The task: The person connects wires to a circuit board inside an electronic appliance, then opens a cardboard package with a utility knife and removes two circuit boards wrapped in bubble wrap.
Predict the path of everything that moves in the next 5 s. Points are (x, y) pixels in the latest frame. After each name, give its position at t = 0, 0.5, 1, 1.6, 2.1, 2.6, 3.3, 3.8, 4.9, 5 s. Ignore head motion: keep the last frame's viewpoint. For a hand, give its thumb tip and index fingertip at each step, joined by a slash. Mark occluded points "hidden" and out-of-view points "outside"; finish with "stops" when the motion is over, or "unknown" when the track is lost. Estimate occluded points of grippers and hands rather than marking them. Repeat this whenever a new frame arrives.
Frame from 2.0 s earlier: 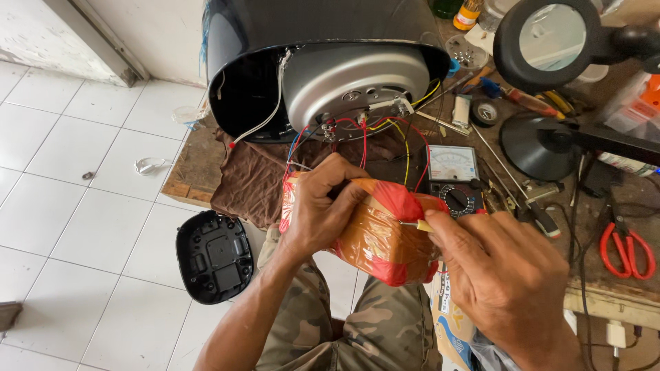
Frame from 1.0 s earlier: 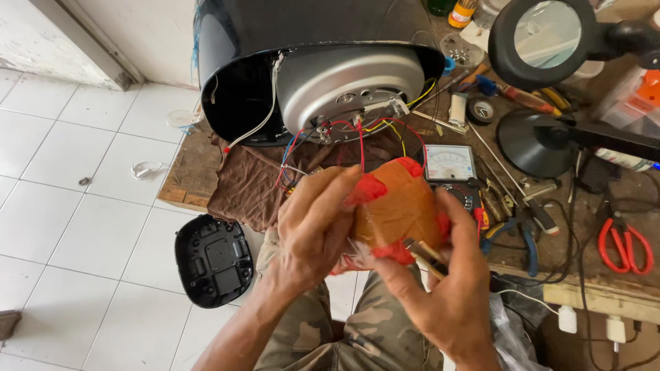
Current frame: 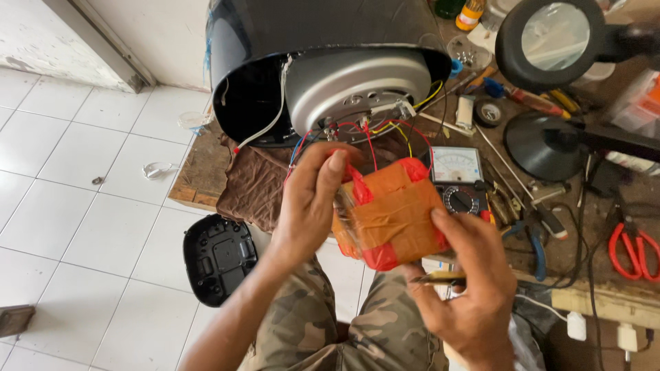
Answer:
taped cardboard box: (388, 214) (391, 217) (416, 229) (410, 226) (432, 253) (423, 260) (416, 266) (418, 254) (412, 232) (417, 227)
yellow utility knife: (441, 279) (435, 306) (455, 230) (475, 219) (587, 251) (454, 239) (550, 180) (495, 246) (528, 249) (528, 234)
red plastic wrapping: (363, 190) (375, 165) (406, 175) (396, 172) (428, 196) (429, 205) (439, 217) (445, 200) (459, 222) (461, 214)
left hand: (338, 169)/(349, 165) (395, 276)/(360, 168) (420, 301)/(391, 167) (414, 288)/(386, 173) (431, 323)/(427, 208) (415, 327)/(429, 212) (406, 332)/(403, 227) (411, 319)/(416, 211) (410, 294)/(376, 184) (416, 300)/(385, 179)
right hand: (410, 275)/(441, 225) (403, 284)/(436, 251) (466, 238)/(458, 221) (519, 226)/(498, 223) (541, 259)/(551, 221) (448, 255)/(463, 249) (519, 183)/(530, 201) (451, 271)/(468, 249) (482, 250)/(498, 248) (487, 234)/(500, 230)

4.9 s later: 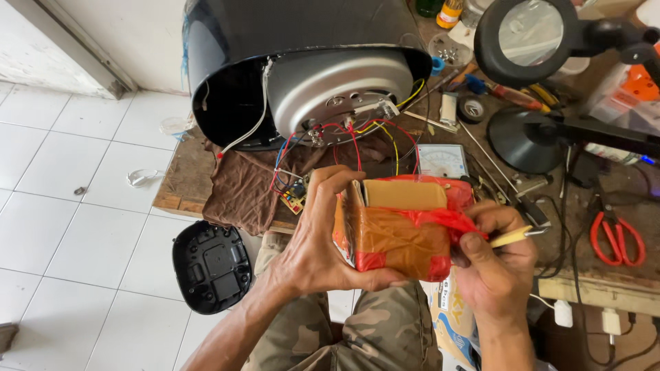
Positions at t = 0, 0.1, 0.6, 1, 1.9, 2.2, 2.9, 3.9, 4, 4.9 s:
taped cardboard box: (397, 227) (402, 221) (371, 194) (378, 195) (378, 196) (374, 213) (384, 214) (418, 194) (403, 195) (408, 184)
yellow utility knife: (511, 237) (512, 222) (454, 206) (442, 198) (496, 225) (466, 202) (493, 224) hidden hidden hidden
red plastic wrapping: (443, 214) (445, 206) (372, 146) (377, 146) (377, 147) (386, 154) (382, 164) (369, 164) (361, 163) (369, 153)
left hand: (398, 289)/(360, 181) (404, 294)/(368, 175) (417, 246)/(379, 164) (431, 233)/(398, 172) (407, 250)/(388, 171) (401, 266)/(391, 191) (412, 254)/(399, 206) (394, 239)/(367, 157) (399, 243)/(358, 153) (416, 250)/(382, 175)
right hand: (468, 241)/(483, 237) (472, 225)/(485, 220) (471, 227)/(459, 193) (466, 215)/(449, 189) (469, 238)/(490, 179) (435, 219)/(443, 174) (468, 228)/(474, 224) (455, 189)/(433, 171) (440, 185)/(422, 162) (457, 175)/(452, 179)

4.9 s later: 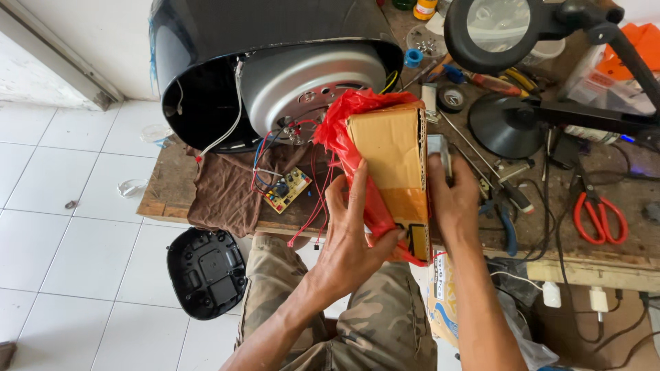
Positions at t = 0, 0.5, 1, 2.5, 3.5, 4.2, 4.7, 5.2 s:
taped cardboard box: (389, 177) (393, 171) (376, 250) (315, 224) (318, 222) (321, 216) (317, 209) (317, 216)
yellow utility knife: hidden (451, 230) (487, 225) (406, 196) (393, 196) (414, 224) (429, 259) (391, 185)
red plastic wrapping: (349, 149) (348, 160) (314, 262) (275, 260) (280, 258) (283, 252) (280, 246) (309, 269)
left hand: (399, 242)/(361, 170) (410, 264)/(417, 260) (458, 270)/(448, 274) (374, 214)/(373, 216) (373, 213)/(380, 217) (384, 202)/(380, 208) (367, 195)/(370, 202) (388, 282)/(393, 286)
right hand: (437, 166)/(433, 170) (437, 240)/(431, 226) (465, 218)/(449, 227) (417, 210)/(405, 196) (398, 198)/(393, 200) (423, 224)/(416, 223) (445, 265)/(430, 249) (372, 194)/(380, 175)

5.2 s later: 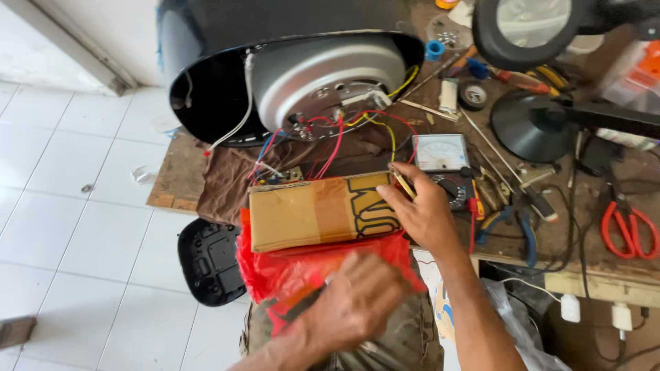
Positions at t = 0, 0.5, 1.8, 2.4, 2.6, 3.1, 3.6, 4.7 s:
taped cardboard box: (325, 212) (323, 211) (335, 216) (335, 228) (310, 230) (308, 235) (307, 244) (364, 215)
yellow utility knife: (403, 183) (400, 190) (444, 201) (393, 172) (379, 186) (433, 214) hidden (463, 182)
red plastic wrapping: (315, 270) (340, 279) (341, 287) (345, 299) (331, 305) (318, 312) (298, 322) (307, 258)
left hand: (396, 289)/(401, 292) (311, 249)/(323, 247) (311, 227)/(291, 196) (323, 261)/(292, 223) (364, 239)/(343, 204) (370, 230)/(353, 221) (346, 246)/(326, 246) (381, 284)/(398, 271)
right hand: (383, 193)/(392, 172) (381, 196)/(393, 178) (430, 210)/(435, 187) (378, 181)/(387, 189) (362, 193)/(374, 197) (450, 249)/(442, 223) (429, 250)/(409, 237) (437, 176)/(434, 179)

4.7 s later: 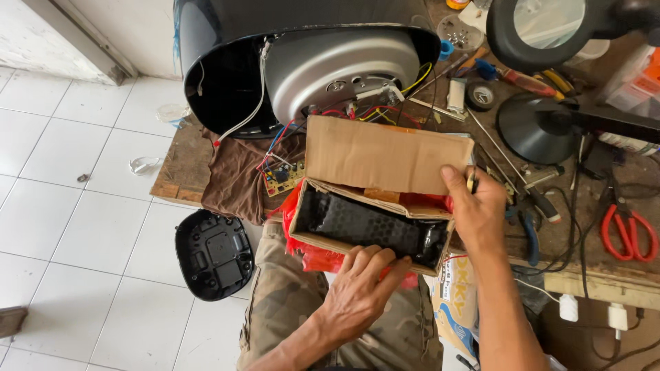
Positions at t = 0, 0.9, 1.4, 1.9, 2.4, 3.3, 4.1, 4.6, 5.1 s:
taped cardboard box: (373, 211) (375, 212) (381, 193) (374, 196) (378, 196) (302, 171) stops
yellow utility knife: (471, 181) (466, 187) (465, 195) (465, 190) (464, 187) (459, 203) (490, 204) (413, 236) (452, 198)
red plastic wrapping: (315, 253) (295, 225) (292, 186) (286, 199) (284, 202) (282, 262) stops
black bubble wrap: (371, 225) (383, 229) (384, 244) (369, 262) (371, 268) (391, 232) (388, 202) (382, 186) (372, 200)
green rectangular circuit board with wires: hidden hidden hidden hidden hidden hidden (357, 186) (375, 178) (418, 162)
left hand: (389, 281)/(406, 267) (370, 233)/(371, 235) (322, 237)/(331, 230) (353, 321)/(357, 272) (365, 257)/(386, 219) (391, 209)/(368, 176) (341, 204)/(320, 152) (321, 176)/(338, 179) (327, 179)/(324, 155)
right hand: (447, 175)/(442, 178) (443, 172)/(450, 200) (441, 182)/(450, 208) (445, 185)/(446, 197) (434, 179)/(450, 199) (419, 206)/(453, 171) (441, 194)/(456, 186) (381, 226)/(415, 182) (421, 196)/(436, 171)

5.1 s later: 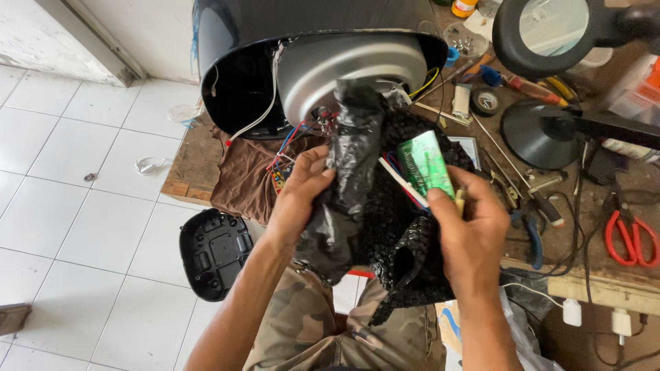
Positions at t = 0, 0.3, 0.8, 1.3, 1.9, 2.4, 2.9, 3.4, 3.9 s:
yellow utility knife: (460, 200) (476, 193) (475, 187) (467, 184) (450, 188) (460, 184) (457, 186) stops
black bubble wrap: (382, 201) (395, 212) (389, 212) (380, 207) (389, 213) (387, 213) (363, 198) (369, 197) (355, 197)
green rectangular circuit board with wires: (427, 165) (440, 159) (440, 159) (433, 163) (423, 166) (431, 165) (427, 166) stops
long curved circuit board: hidden hidden hidden hidden hidden hidden hidden (317, 177) (306, 159)
left hand: (338, 179)/(335, 157) (389, 210)/(342, 156) (347, 203)/(343, 172) (312, 169)/(313, 169) (353, 246)/(347, 187) (361, 233)/(328, 182) (274, 191)/(290, 172) (306, 195)/(295, 181) (277, 186)/(279, 152)
right hand: (430, 198)/(444, 174) (443, 193)/(457, 174) (444, 186)/(457, 172) (437, 189)/(449, 174) (425, 192)/(435, 174) (435, 191)/(443, 175) (432, 196)/(442, 177) stops

